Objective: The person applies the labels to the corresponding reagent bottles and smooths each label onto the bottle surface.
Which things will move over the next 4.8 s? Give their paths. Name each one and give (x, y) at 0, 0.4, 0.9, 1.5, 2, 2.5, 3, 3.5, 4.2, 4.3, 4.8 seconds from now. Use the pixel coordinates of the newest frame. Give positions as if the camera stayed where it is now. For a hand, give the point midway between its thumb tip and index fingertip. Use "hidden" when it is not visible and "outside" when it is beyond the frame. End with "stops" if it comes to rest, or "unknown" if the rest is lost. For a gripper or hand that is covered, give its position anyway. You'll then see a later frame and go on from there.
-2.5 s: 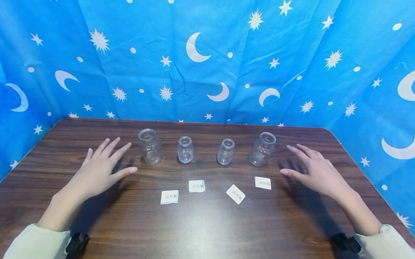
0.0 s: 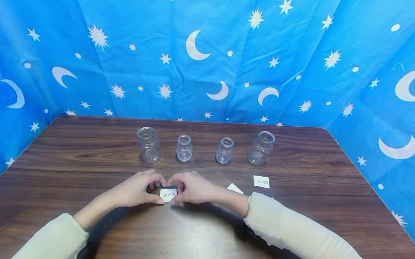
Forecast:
white paper label with handwriting: (169, 194) (169, 195) (169, 195) (169, 195) (166, 193) (169, 181) (186, 166) (186, 168) (190, 164) (190, 164) (189, 170)
left hand: (168, 194) (168, 195) (167, 196) (167, 195) (165, 192) (168, 181) (183, 166) (183, 166) (178, 157) (178, 157) (189, 168)
right hand: (173, 194) (173, 195) (175, 196) (176, 196) (177, 197) (182, 184) (197, 172) (198, 169) (202, 166) (202, 165) (194, 170)

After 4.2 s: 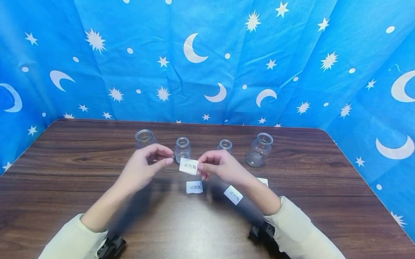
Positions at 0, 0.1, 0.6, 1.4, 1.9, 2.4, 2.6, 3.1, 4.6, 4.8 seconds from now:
white paper label with handwriting: (189, 166) (189, 166) (187, 173) (187, 174) (171, 168) (153, 167) (154, 168) (157, 170) (181, 172) (181, 173)
blank white label backing paper: hidden hidden hidden hidden (191, 171) (173, 183) (169, 186) (169, 191) (158, 196) (158, 196)
left hand: (176, 159) (176, 159) (188, 170) (187, 172) (167, 165) (150, 166) (152, 167) (155, 168) (181, 172) (180, 172)
right hand: (201, 168) (201, 168) (193, 172) (192, 174) (196, 171) (182, 182) (177, 185) (176, 187) (185, 173) (185, 173)

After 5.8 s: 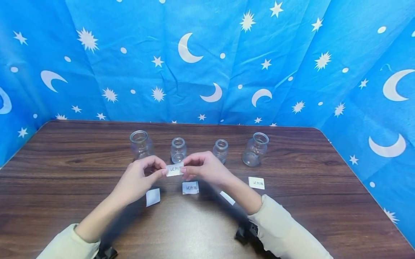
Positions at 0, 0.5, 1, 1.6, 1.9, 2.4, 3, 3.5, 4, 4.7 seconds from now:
white paper label with handwriting: (174, 170) (173, 168) (171, 168) (167, 168) (160, 167) (148, 165) (144, 163) stops
left hand: (169, 171) (168, 169) (166, 170) (162, 168) (155, 166) (145, 164) (139, 162) stops
right hand: (184, 169) (182, 166) (182, 168) (178, 168) (170, 167) (159, 164) (154, 162) stops

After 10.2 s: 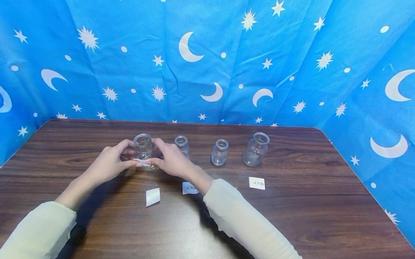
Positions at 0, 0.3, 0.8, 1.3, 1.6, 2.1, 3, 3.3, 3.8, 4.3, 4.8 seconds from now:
left hand: (142, 156) (143, 156) (143, 157) (143, 158) (141, 156) (141, 156) (147, 177) (171, 181) (191, 187) stops
right hand: (151, 152) (152, 152) (152, 153) (152, 154) (152, 154) (152, 153) (194, 182) (196, 183) (197, 185) stops

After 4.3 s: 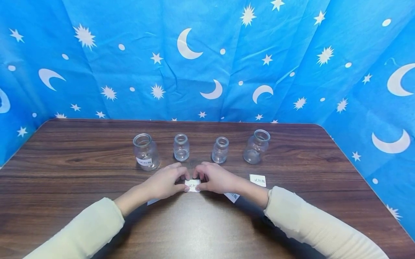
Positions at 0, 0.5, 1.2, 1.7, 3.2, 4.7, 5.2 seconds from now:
white paper label with handwriting: (193, 186) (193, 186) (193, 186) (192, 185) (198, 174) (210, 183) (204, 173)
left hand: (192, 184) (191, 185) (190, 185) (192, 185) (195, 172) (190, 180) (200, 174)
right hand: (199, 183) (200, 184) (202, 185) (200, 184) (209, 170) (217, 176) (211, 168)

